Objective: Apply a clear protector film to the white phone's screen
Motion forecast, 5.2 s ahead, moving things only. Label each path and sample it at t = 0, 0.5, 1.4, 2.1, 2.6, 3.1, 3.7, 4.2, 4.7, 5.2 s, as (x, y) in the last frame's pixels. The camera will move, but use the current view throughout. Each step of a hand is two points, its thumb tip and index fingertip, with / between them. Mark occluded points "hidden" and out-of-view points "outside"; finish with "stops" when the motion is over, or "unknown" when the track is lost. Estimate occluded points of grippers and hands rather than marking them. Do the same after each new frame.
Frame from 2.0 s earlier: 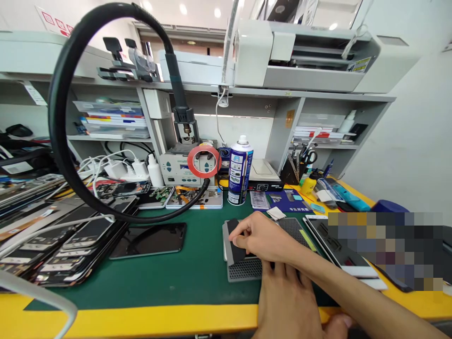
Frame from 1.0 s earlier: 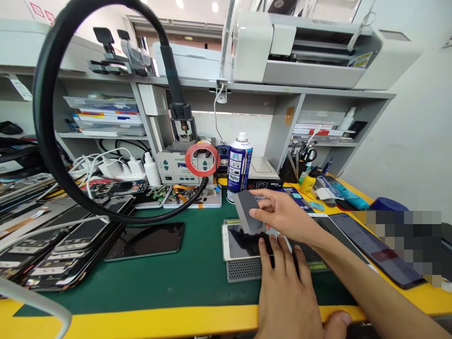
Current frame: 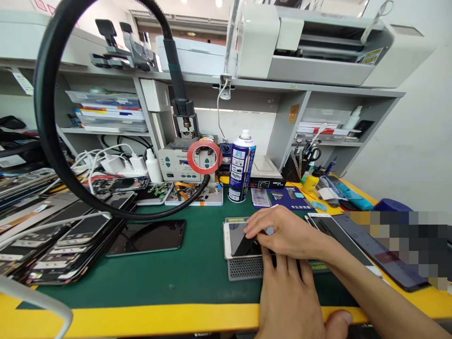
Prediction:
black squeegee with gray felt edge: (249, 240) (235, 244) (226, 230) (242, 219) (240, 222) (238, 228) (233, 236) (232, 244) (256, 223) (256, 227)
left hand: (353, 311)/(300, 251) (352, 310)/(301, 251) (356, 311)/(306, 249) (356, 312)/(305, 246) (357, 312)/(305, 245) (356, 312)/(305, 246) (351, 309)/(304, 250) (353, 310)/(305, 250) (354, 310)/(301, 244) (354, 310)/(304, 242)
right hand: (262, 236)/(243, 241) (254, 235)/(236, 239) (242, 227)/(228, 229) (247, 215)/(238, 209) (246, 219)/(242, 217) (242, 224)/(239, 222) (239, 232)/(232, 228) (237, 237)/(231, 232) (260, 217)/(256, 218) (264, 222)/(260, 225)

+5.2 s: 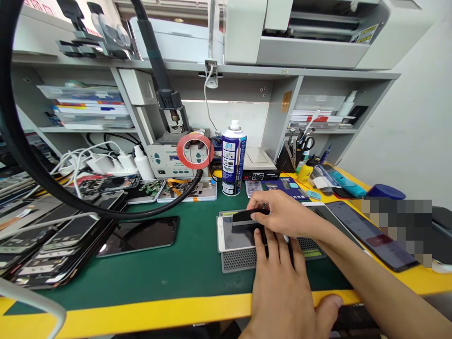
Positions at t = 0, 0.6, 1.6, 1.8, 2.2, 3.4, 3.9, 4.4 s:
left hand: (344, 293)/(296, 231) (352, 304)/(305, 236) (233, 242)/(235, 226) (233, 244)/(236, 225) (232, 248)/(235, 223) (232, 248)/(234, 225) (233, 249)/(233, 224) (233, 249)/(236, 222)
right hand: (257, 214)/(252, 217) (257, 215)/(252, 217) (255, 214)/(253, 215) (254, 211)/(249, 213) (253, 211)/(248, 213) (253, 215)/(245, 214) (253, 219)/(245, 216) (254, 224)/(249, 221)

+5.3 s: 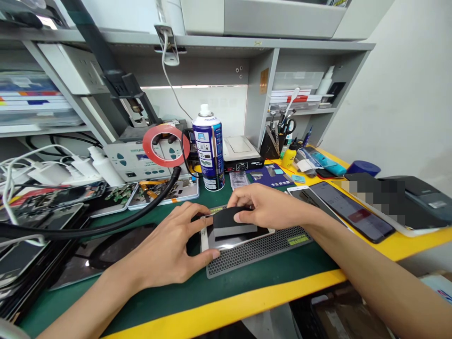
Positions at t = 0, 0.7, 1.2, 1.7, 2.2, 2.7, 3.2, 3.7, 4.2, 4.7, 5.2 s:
black squeegee with gray felt edge: (232, 221) (225, 227) (225, 230) (237, 218) (240, 210) (239, 208) (236, 228) (236, 225) (235, 218) (235, 215) (236, 209)
left hand: (217, 253)/(216, 226) (217, 253)/(217, 229) (217, 250)/(219, 222) stops
right hand: (235, 220)/(230, 216) (230, 221)/(222, 220) (230, 229)/(221, 224) (240, 215)/(234, 213) (241, 207)/(238, 203) (243, 204)/(238, 202) (255, 228)/(251, 234) (259, 222)/(254, 229) (258, 216)/(253, 223) (256, 213)/(252, 220) (254, 207)/(247, 211)

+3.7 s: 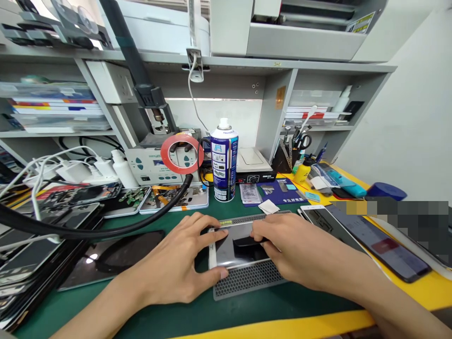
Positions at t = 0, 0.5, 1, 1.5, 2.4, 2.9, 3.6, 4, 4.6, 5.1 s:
black squeegee with gray felt edge: (248, 242) (246, 234) (246, 231) (247, 225) (250, 227) (259, 239) (264, 244) (264, 245) (263, 244) (267, 247)
left hand: (225, 272)/(230, 232) (225, 270)/(231, 233) (225, 271)/(231, 233) (225, 269)/(231, 233) (224, 268)/(230, 233) (221, 269)/(230, 233) (220, 267)/(230, 232) (224, 269)/(230, 235) (226, 283)/(244, 254) (232, 297)/(252, 269)
right hand: (273, 242)/(267, 250) (271, 235)/(266, 242) (269, 232)/(265, 239) (267, 224)/(259, 228) (255, 217)/(242, 217) (264, 227)/(249, 229) (268, 231)/(254, 237) (268, 231)/(254, 236) (268, 231)/(253, 236) (271, 233)/(255, 238)

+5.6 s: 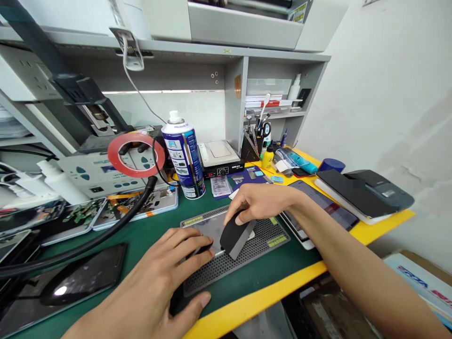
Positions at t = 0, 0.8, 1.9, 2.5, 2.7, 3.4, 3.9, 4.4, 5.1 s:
black squeegee with gray felt edge: (237, 235) (230, 213) (242, 211) (244, 201) (240, 210) (225, 224) (214, 231) stops
left hand: (199, 291)/(217, 257) (200, 291)/(219, 258) (201, 290)/(218, 256) (201, 290)/(217, 256) (201, 290)/(219, 257) (200, 292)/(219, 259) (197, 289)/(217, 256) (243, 312)/(257, 288) (293, 295)/(280, 248)
right hand: (239, 221)/(225, 230) (236, 213)/(225, 200) (238, 212)/(243, 200) (238, 201)/(248, 192) (235, 207)/(243, 201) (222, 223)/(231, 216) (210, 230)/(216, 227) (211, 232)/(219, 227) (211, 230)/(219, 223)

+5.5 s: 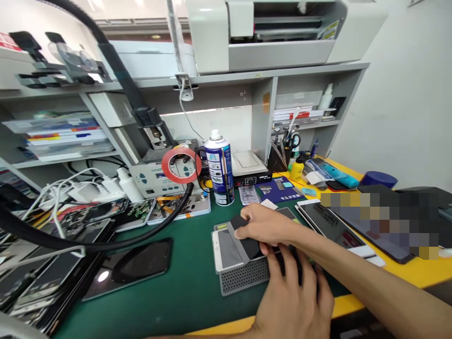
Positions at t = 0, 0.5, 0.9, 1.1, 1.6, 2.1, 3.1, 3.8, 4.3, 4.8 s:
black squeegee with gray felt edge: (244, 240) (234, 243) (228, 245) (226, 246) (221, 249) (222, 247) (239, 242) (227, 251) (220, 253) (220, 223)
left hand: (333, 304)/(318, 267) (332, 299)/(320, 268) (333, 296)/(323, 260) (333, 297)/(324, 264) (332, 297)/(329, 265) (333, 301)/(327, 269) (334, 303)/(323, 267) (328, 296)/(326, 272) (326, 296)/(325, 272) (323, 293)/(320, 267)
right hand: (239, 236)/(245, 230) (230, 240)/(234, 235) (222, 244)/(227, 245) (219, 245)/(226, 242) (216, 245)/(222, 241) (213, 243)/(222, 239) (233, 240)/(234, 233) (220, 247)/(224, 240) (214, 248)/(220, 246) (214, 221)/(242, 230)

